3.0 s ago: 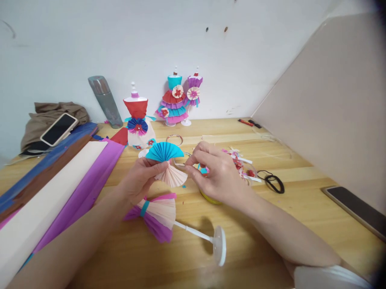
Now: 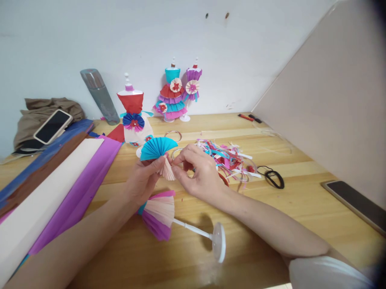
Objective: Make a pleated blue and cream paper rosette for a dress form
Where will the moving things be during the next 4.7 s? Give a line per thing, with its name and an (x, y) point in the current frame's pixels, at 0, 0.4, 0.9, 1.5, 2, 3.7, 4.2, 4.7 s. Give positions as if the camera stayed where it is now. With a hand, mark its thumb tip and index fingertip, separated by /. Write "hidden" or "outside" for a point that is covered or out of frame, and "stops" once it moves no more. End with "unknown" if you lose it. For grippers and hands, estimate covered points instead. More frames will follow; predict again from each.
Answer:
right hand: (176, 166)/(175, 169) (177, 167)/(170, 166) (170, 171)/(163, 170) (170, 167)/(167, 170) (170, 168)/(165, 172) (170, 169)/(162, 169) (167, 172)/(164, 171) (165, 172)/(170, 170)

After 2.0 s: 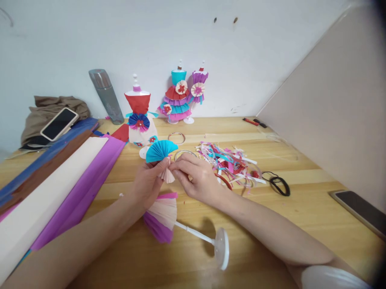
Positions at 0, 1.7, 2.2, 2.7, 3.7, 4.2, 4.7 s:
right hand: (174, 169)/(169, 173) (174, 171)/(166, 170) (171, 173)/(168, 172) (169, 173)/(174, 171) (180, 170)/(180, 173) (177, 168)/(183, 171) (180, 170)/(178, 175)

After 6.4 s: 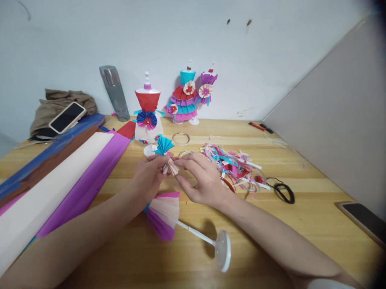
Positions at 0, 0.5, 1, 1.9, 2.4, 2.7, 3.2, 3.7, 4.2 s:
blue and cream pleated paper rosette: (166, 155) (177, 160) (179, 159) (179, 164) (180, 163) (183, 161) (184, 161) (182, 167) (180, 163)
right hand: (179, 174)/(171, 166) (181, 161)/(185, 164) (184, 158)/(187, 168) (176, 170)/(186, 166) (178, 168)/(189, 169) (179, 163)/(190, 164) (181, 163)/(188, 163) (181, 171)/(185, 166) (188, 165)/(189, 165)

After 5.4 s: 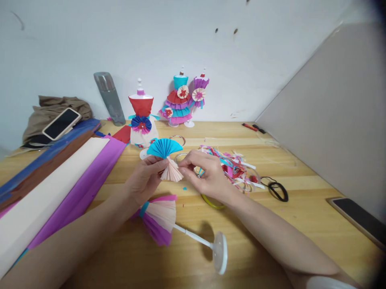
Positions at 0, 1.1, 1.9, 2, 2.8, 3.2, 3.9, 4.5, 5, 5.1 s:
blue and cream pleated paper rosette: (167, 158) (174, 164) (179, 170) (179, 171) (177, 167) stops
left hand: (174, 160)/(167, 161) (179, 166)/(177, 164) (188, 174)/(184, 172) (188, 175)/(185, 172) (182, 168)/(178, 166) (182, 166)/(181, 161) (183, 167)/(183, 161) (182, 167)/(181, 160) (183, 170)/(182, 162) (183, 170)/(181, 164)
right hand: (181, 168)/(182, 173) (193, 161)/(190, 167) (195, 160)/(194, 167) (194, 160)/(193, 167) (193, 163)/(195, 165) (190, 170)/(187, 172) (192, 167)/(190, 176) (189, 170)/(190, 175) (186, 171)/(197, 178) (185, 171)/(198, 177)

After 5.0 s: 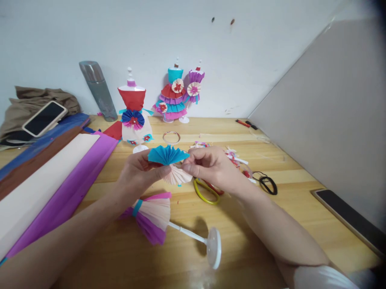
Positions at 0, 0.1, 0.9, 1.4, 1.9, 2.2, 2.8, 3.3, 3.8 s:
blue and cream pleated paper rosette: (169, 164) (170, 164) (168, 163) (162, 155) (161, 156) (162, 155) (163, 157) (168, 163) (170, 166)
left hand: (177, 167)/(176, 159) (178, 167)/(175, 161) (174, 165)/(168, 160) (168, 156)/(166, 152) (169, 155)/(168, 146) (167, 155)/(166, 146) (170, 156)/(169, 148) (174, 165)/(168, 163) (174, 167)/(173, 163)
right hand: (180, 169)/(192, 175) (179, 168)/(192, 174) (178, 168)/(183, 178) (178, 166)/(184, 170) (182, 162)/(171, 165) (182, 161)/(176, 166) (184, 160)/(179, 165) (187, 157)/(182, 162) (185, 158)/(179, 160)

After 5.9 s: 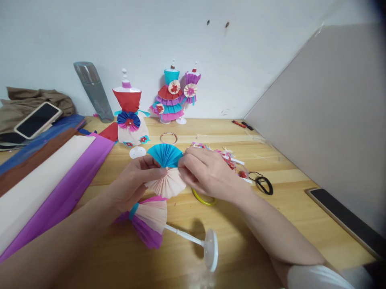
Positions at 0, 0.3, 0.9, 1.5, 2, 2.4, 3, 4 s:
blue and cream pleated paper rosette: (166, 169) (167, 170) (168, 170) (169, 174) (170, 173) (170, 174) (171, 175) (161, 158)
right hand: (183, 164)/(182, 173) (187, 165)/(180, 171) (178, 168)/(176, 172) (177, 168)/(181, 176) (180, 171)/(176, 174) (177, 171)/(177, 177) (178, 169)/(180, 178) (175, 167)/(166, 164)

